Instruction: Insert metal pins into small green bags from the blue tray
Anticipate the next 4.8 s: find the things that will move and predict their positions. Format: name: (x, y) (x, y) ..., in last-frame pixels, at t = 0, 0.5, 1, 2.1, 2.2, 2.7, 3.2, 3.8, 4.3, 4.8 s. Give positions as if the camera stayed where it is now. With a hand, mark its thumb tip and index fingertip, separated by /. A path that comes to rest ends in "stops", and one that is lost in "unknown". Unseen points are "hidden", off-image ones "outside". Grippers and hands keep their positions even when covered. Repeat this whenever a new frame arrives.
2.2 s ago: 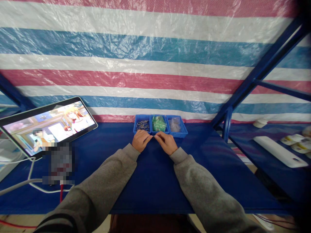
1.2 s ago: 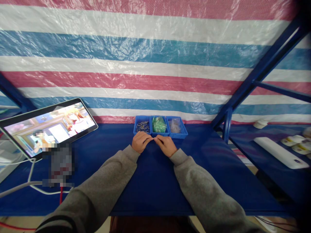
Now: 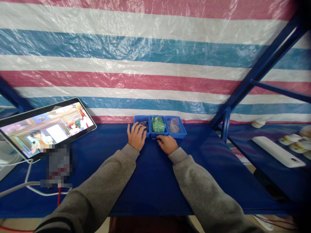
left hand: (146, 132)/(147, 128) (150, 137)/(152, 135) (152, 139)/(153, 137) (151, 139)/(151, 139) stops
right hand: (159, 141)/(157, 138) (157, 141)/(157, 140) (157, 137)/(156, 137) (156, 137)/(157, 141) (156, 137)/(156, 142) (156, 137)/(157, 142) (155, 138)/(158, 145) (155, 138)/(154, 141) stops

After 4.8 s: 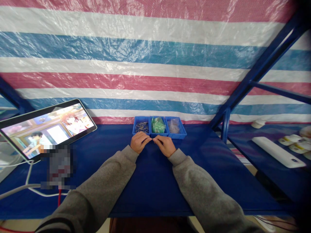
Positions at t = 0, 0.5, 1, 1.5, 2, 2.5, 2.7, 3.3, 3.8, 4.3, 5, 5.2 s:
left hand: (151, 140)/(150, 140) (150, 139)/(153, 136) (150, 138)/(152, 136) (151, 139)/(152, 137) (150, 139)/(152, 136) (149, 139)/(152, 132) (148, 138)/(153, 134) (150, 139)/(151, 135) (151, 140)/(152, 140) (152, 141)/(150, 143) (153, 142)/(151, 143) (151, 141)/(148, 146)

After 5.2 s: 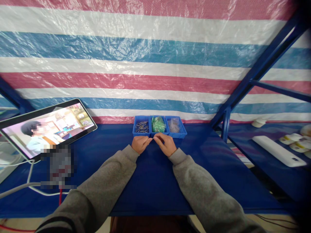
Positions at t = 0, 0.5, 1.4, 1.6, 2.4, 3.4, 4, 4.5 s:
thin metal pin: (153, 138) (155, 140) (153, 138) (153, 138) hidden hidden (163, 139) (157, 141)
left hand: (152, 140)/(148, 145) (153, 140)/(151, 141) (151, 139)/(150, 141) (152, 139)/(151, 140) (150, 138)/(151, 137) (144, 132)/(147, 128) (145, 134)/(148, 135) (145, 134)/(149, 136)
right hand: (155, 138)/(155, 141) (156, 137)/(157, 143) (156, 138)/(155, 142) (155, 138)/(156, 145) (157, 136)/(158, 143) (159, 139)/(162, 142) (168, 144)/(169, 140) (161, 142)/(162, 141)

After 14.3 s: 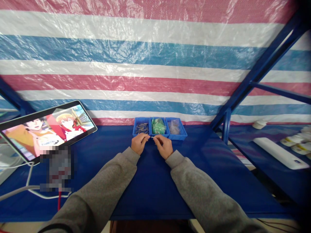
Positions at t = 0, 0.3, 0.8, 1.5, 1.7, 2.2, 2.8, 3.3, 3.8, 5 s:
thin metal pin: (152, 137) (153, 138) (153, 137) (153, 135) (152, 136) (152, 138) (152, 135) (153, 135) (143, 128) hidden
left hand: (149, 137)/(150, 139) (151, 139)/(151, 139) (149, 138)/(150, 137) (151, 138)/(151, 137) (151, 138)/(150, 138) (151, 139)/(151, 137) (150, 138)/(151, 136) (150, 138)/(152, 136) (140, 133)/(143, 129) (147, 136)/(150, 136)

